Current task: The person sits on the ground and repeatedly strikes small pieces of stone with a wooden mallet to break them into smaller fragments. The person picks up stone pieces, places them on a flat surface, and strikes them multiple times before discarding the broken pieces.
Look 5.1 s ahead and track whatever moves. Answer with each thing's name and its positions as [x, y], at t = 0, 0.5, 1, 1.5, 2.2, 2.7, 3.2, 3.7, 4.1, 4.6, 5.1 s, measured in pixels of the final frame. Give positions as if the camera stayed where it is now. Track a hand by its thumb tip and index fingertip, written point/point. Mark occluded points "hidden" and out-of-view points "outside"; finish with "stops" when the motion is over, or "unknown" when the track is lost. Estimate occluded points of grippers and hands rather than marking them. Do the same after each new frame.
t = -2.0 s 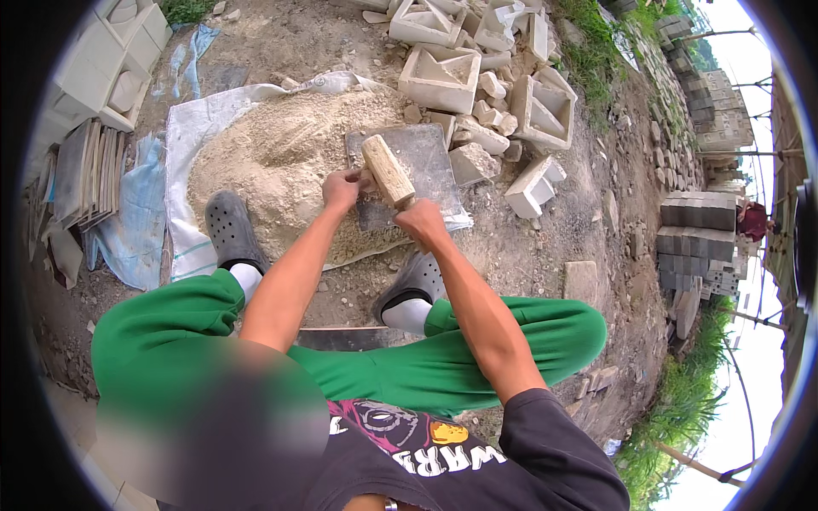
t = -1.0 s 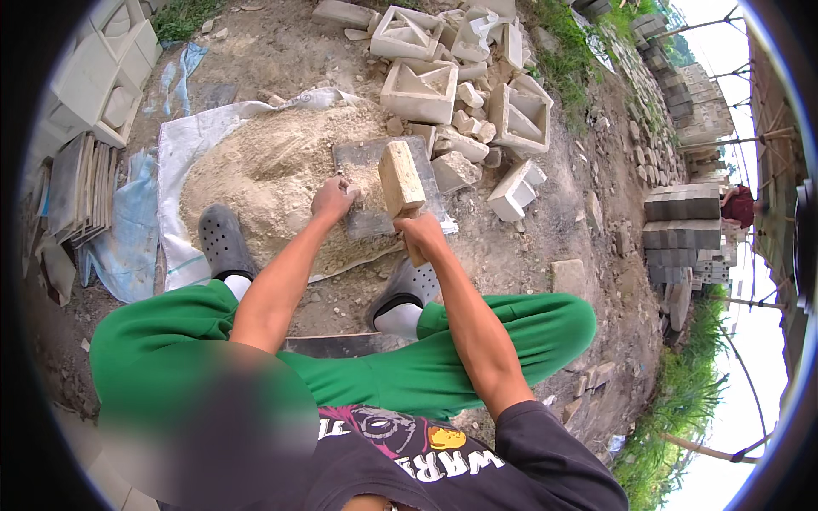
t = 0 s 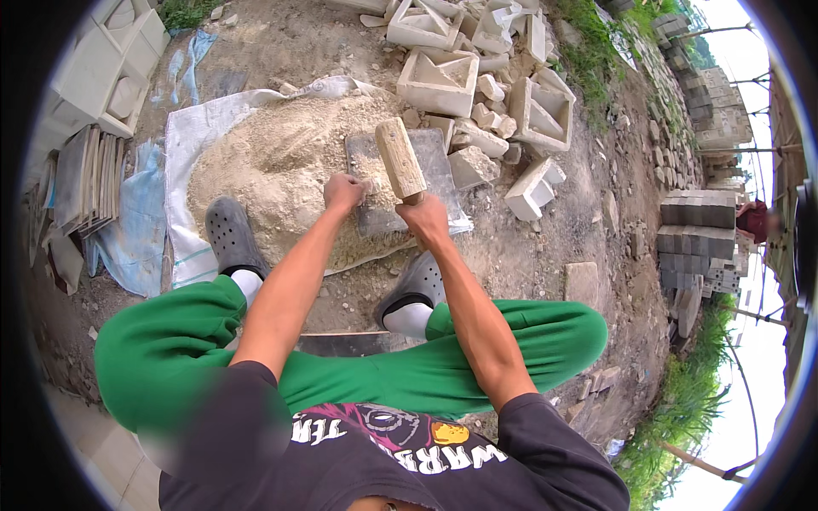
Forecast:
wooden mallet: [401, 162] [397, 174] [394, 163] [399, 171] [402, 169] [411, 170] [398, 175] [402, 161] [400, 172] [392, 165] [402, 182]
left hand: [370, 184]/[363, 194] [368, 183]/[368, 190] [365, 182]/[363, 190] [373, 184]/[374, 193] [369, 188]/[366, 195] [370, 182]/[367, 188] [375, 177]/[373, 178] [371, 180]/[371, 181] [369, 179]/[369, 180] [365, 181]/[365, 180] [376, 185]/[371, 184]
right hand: [400, 209]/[407, 208] [406, 218]/[415, 219] [398, 210]/[409, 207] [406, 217]/[414, 218] [407, 216]/[413, 216] [409, 216]/[419, 225] [400, 216]/[406, 217] [393, 206]/[399, 206] [393, 217]/[403, 220] [395, 212]/[404, 212] [405, 224]/[417, 226]

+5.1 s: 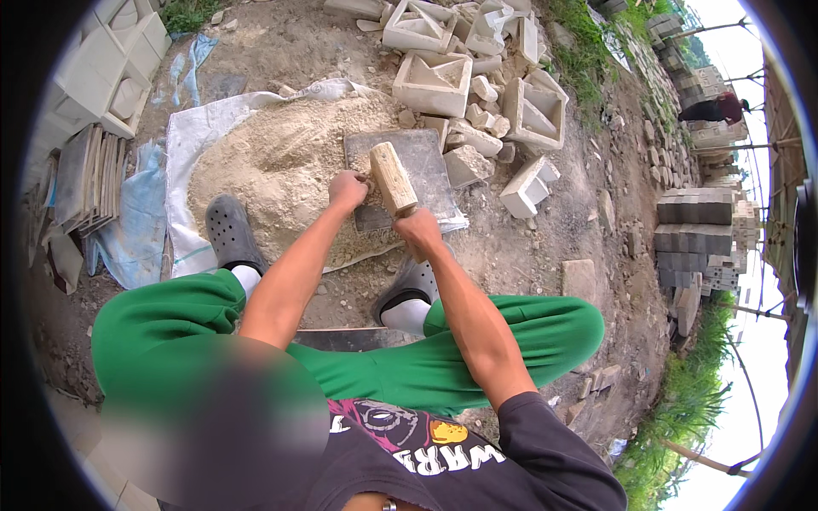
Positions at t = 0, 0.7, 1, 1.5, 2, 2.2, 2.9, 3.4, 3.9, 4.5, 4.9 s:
wooden mallet: [394, 180] [392, 177] [394, 180] [401, 155] [401, 166] [389, 172] [389, 164] [405, 162] [390, 174] [407, 176] [422, 167]
left hand: [369, 184]/[364, 183] [365, 186]/[365, 189] [375, 188]/[371, 186] [365, 183]/[363, 183] [369, 184]/[367, 182] [365, 183]/[363, 181] [361, 202]/[356, 196] [372, 186]/[371, 184] [338, 176]/[338, 171] [359, 189]/[351, 163] [368, 187]/[363, 165]
right hand: [399, 221]/[410, 223] [390, 220]/[399, 219] [393, 224]/[399, 222] [393, 199]/[399, 203] [390, 207]/[396, 209] [386, 215]/[395, 217] [390, 211]/[398, 211] [400, 209]/[408, 211] [389, 218]/[397, 218] [404, 221]/[410, 227] [409, 212]/[414, 215]

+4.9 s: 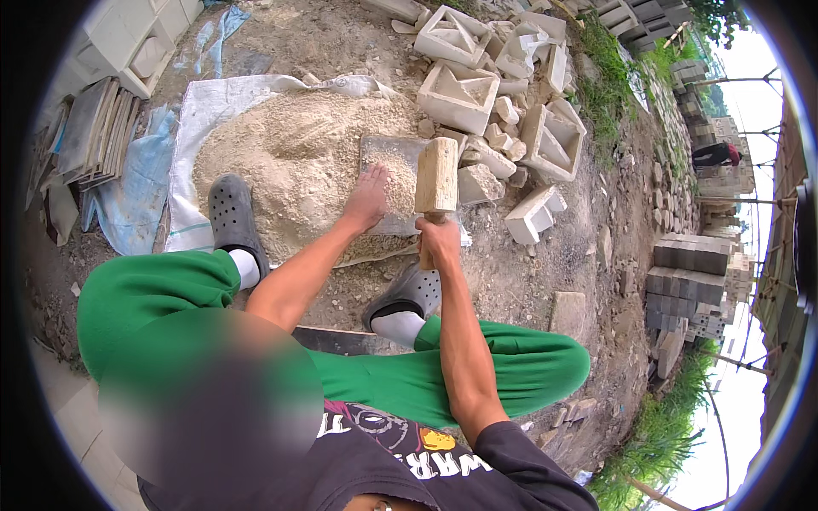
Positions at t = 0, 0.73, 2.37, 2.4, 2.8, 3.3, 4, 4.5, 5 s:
wooden mallet: [437, 180] [399, 180] [471, 209] [466, 204] [397, 175] [342, 203] [328, 204] [394, 192] [417, 206]
grey square tile: [405, 185] [405, 185] [396, 179] [390, 175] [331, 146] [311, 135] [336, 134] [410, 184] [394, 185]
left hand: [379, 191]/[378, 167] [366, 209]/[366, 188] [358, 177]/[361, 189] [350, 174]/[354, 183] [286, 154]/[297, 155] [261, 159]/[267, 158] [270, 151]/[276, 147] [353, 196]/[346, 176] [351, 200]/[347, 202]
right hand: [417, 222]/[421, 226] [392, 221]/[402, 221] [443, 250]/[446, 250] [439, 246]/[442, 246] [386, 234]/[391, 232] [341, 245]/[351, 222] [346, 251]/[353, 237] [386, 243]/[393, 238] [401, 248]/[408, 249]

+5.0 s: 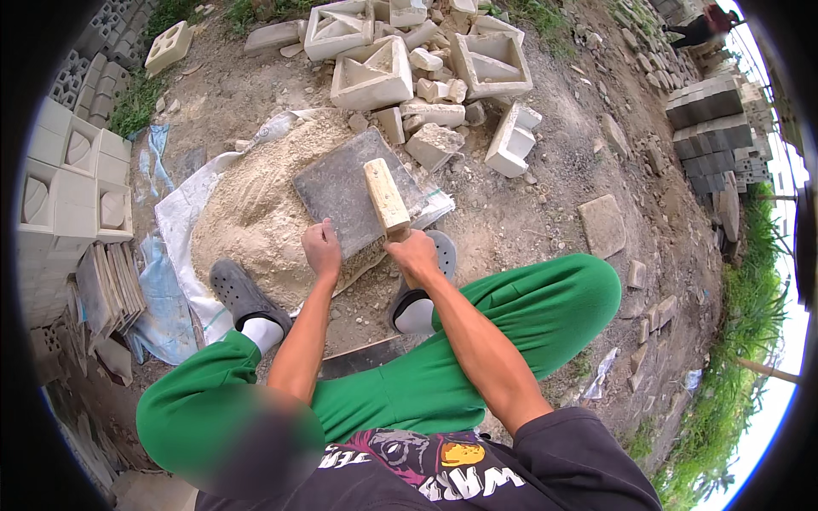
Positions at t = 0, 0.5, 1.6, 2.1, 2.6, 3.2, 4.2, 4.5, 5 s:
wooden mallet: [386, 198] [373, 195] [380, 197] [385, 217] [384, 217] [384, 217] [398, 224] [394, 222] [391, 214]
left hand: [329, 224]/[328, 226] [354, 241]/[341, 220] [335, 194]/[332, 197] [401, 131]/[381, 123] [420, 132]/[421, 124] [417, 132]/[418, 124] [481, 97]/[486, 88] [476, 98]/[481, 94] [407, 88]/[386, 77]
right hand: [389, 244]/[401, 241] [378, 241]/[388, 237] [429, 208]/[430, 199] [423, 239]/[431, 236] stops

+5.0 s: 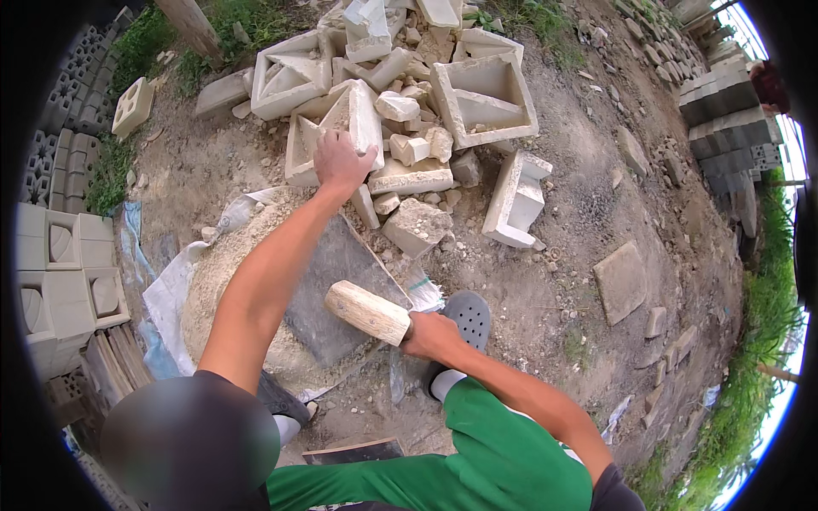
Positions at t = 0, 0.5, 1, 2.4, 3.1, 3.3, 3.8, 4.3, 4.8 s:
wooden mallet: [371, 314] [370, 315] [364, 313] [632, 75] [410, 194] [411, 199] [406, 196] [409, 195] [395, 226]
white concrete breeze block: [335, 130] [328, 132] [283, 126] [334, 132] stops
small white stone chunk: hidden hidden hidden hidden hidden hidden [337, 117] [279, 191] [321, 286]
left hand: [373, 150]/[345, 137] [352, 142]/[336, 131] [249, 138]/[260, 130] [295, 218]/[279, 198] [326, 176]/[306, 153] [352, 140]/[332, 131] [343, 123]/[337, 132] [287, 193]/[282, 189] [317, 294]/[313, 279]
right hand: [406, 345]/[413, 331] [403, 342]/[413, 331] [405, 343]/[411, 332] [555, 61]/[545, 72] [404, 247]/[410, 245] [402, 253]/[409, 249] [401, 251]/[407, 249] [404, 249]/[410, 248] [437, 284]/[458, 270]

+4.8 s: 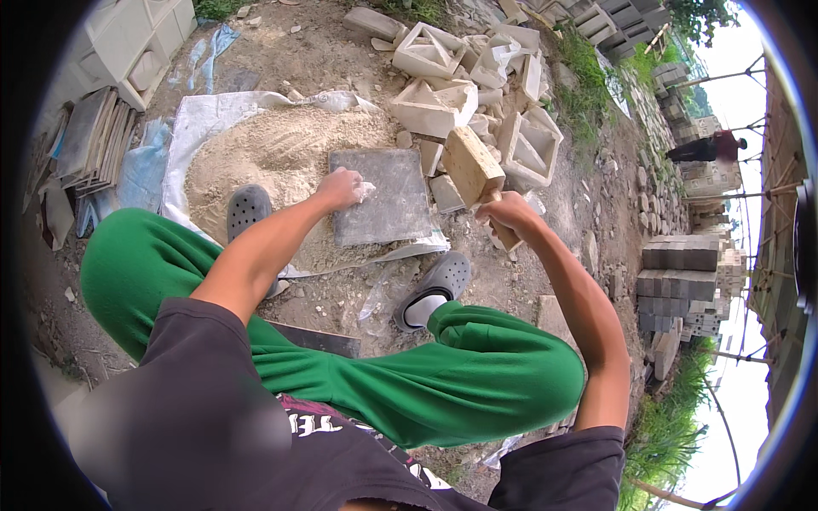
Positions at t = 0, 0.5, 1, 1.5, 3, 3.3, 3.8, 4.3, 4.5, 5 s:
wooden mallet: [476, 171] [405, 178] [414, 184] [409, 182] [416, 208] [412, 221] [409, 222] [412, 182] [411, 184] [421, 178]
left hand: [360, 193]/[361, 182] [360, 203]/[359, 190] [357, 208]/[355, 195] [358, 202]/[354, 193] [352, 205]/[358, 190] [358, 196]/[361, 182] [360, 199]/[353, 190] [359, 199]/[354, 194] [358, 200]/[354, 198] [356, 202]/[354, 201]
right hand: [480, 217]/[490, 219] [385, 218]/[397, 220] [386, 223]/[391, 225] [382, 224]/[386, 226] [391, 243]/[393, 249] [388, 253]/[390, 257] [383, 253]/[385, 257] [385, 225]/[389, 228] [380, 221]/[384, 229] [386, 214]/[389, 221]

